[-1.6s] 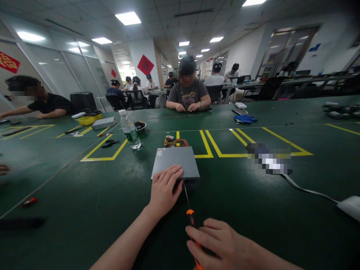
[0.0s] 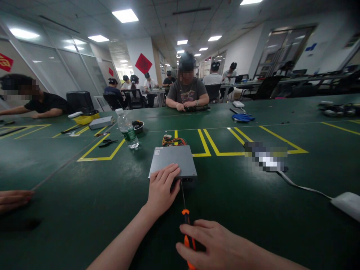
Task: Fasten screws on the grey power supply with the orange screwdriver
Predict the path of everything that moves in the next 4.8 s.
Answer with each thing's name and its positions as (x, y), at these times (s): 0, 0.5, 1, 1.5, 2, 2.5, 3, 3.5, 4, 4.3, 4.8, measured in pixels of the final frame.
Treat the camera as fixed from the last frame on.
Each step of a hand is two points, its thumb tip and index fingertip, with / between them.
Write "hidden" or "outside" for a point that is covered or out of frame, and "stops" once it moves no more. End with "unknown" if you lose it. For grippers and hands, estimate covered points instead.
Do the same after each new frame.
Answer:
orange and black screwdriver: (187, 221) (186, 221) (185, 221) (202, 222) (204, 219) (203, 219) (200, 220) (201, 218) (200, 218) (196, 219) (193, 219)
left hand: (177, 180)/(181, 170) (178, 180)/(181, 170) (178, 180)/(181, 171) (178, 180)/(181, 171) (178, 180)/(181, 170) (177, 180)/(182, 170) (178, 181)/(182, 170) (178, 180)/(181, 171) (176, 179)/(175, 165) stops
right hand: (191, 269)/(181, 247) outside/(182, 246) (187, 269)/(184, 248) (207, 263)/(198, 251) (206, 268)/(200, 244) outside/(200, 242) outside/(196, 244) outside/(197, 246) (200, 269)/(198, 241) (196, 265)/(189, 239) outside/(187, 240)

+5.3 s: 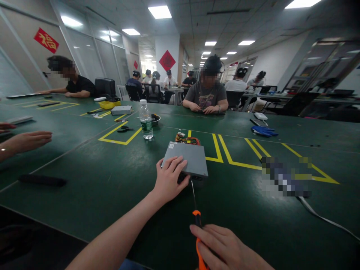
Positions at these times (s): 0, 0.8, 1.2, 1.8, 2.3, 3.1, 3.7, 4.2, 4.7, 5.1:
orange and black screwdriver: (197, 221) (195, 213) (194, 213) (192, 213) stops
right hand: outside/(197, 250) (195, 262)/(190, 238) (192, 257)/(193, 244) (191, 256)/(188, 241) (189, 254)/(184, 239) (190, 252)/(188, 244) (187, 257)/(182, 239) (187, 254)/(185, 240) (188, 253)/(187, 241) (187, 258)/(184, 241)

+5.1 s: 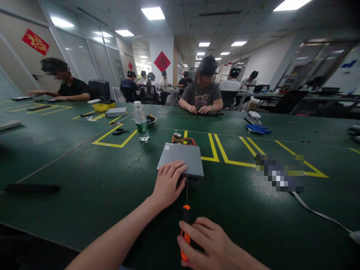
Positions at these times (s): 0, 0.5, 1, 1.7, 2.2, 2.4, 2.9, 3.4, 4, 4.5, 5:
orange and black screwdriver: (186, 214) (187, 214) (189, 214) (187, 214) (190, 214) (194, 214) (207, 216) (207, 215) (200, 209) (205, 210) (199, 209)
right hand: (184, 261)/(181, 244) (185, 254)/(185, 246) (186, 258)/(189, 250) (186, 257)/(183, 242) (189, 261)/(186, 238) (197, 263)/(194, 240) (211, 258)/(207, 241) (210, 254)/(205, 242) (200, 248)/(194, 227) (201, 234)/(198, 228) (198, 251)/(193, 229)

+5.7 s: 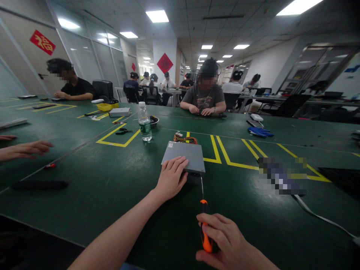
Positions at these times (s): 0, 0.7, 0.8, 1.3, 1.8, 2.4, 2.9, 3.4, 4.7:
orange and black screwdriver: (204, 208) (201, 208) (201, 208) (201, 208) (202, 208) (196, 206) (195, 207) (193, 207) (189, 205)
right hand: (202, 255)/(201, 231) (201, 246)/(194, 229) (198, 247)/(197, 231) (201, 247)/(197, 231) (200, 246)/(196, 230) (200, 247)/(193, 227) (197, 247)/(192, 227) (191, 245)/(188, 227) (189, 241)/(188, 234)

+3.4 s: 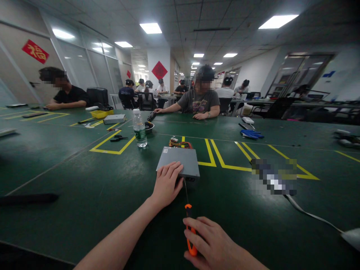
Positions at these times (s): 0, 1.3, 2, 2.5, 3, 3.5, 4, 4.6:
right hand: (187, 253)/(184, 234) (185, 249)/(184, 242) (181, 258)/(176, 234) (176, 260)/(171, 235) (175, 260)/(172, 234) (182, 244)/(174, 232) (179, 257)/(174, 231) (194, 231)/(195, 212)

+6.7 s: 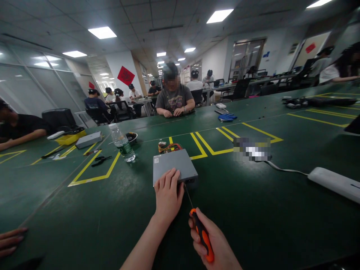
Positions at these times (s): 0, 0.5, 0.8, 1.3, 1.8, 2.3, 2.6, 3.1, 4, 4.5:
orange and black screwdriver: (196, 218) (205, 219) (209, 214) (210, 213) (210, 213) (209, 212) (210, 212) (209, 214) (203, 219) (197, 217)
right hand: (195, 208)/(193, 217) (204, 210)/(199, 220) (207, 205)/(204, 215) (208, 204)/(206, 215) (210, 207)/(203, 213) (209, 207)/(204, 215) (210, 207)/(204, 211) (208, 206)/(204, 214) (203, 214)/(197, 223) (200, 212)/(192, 222)

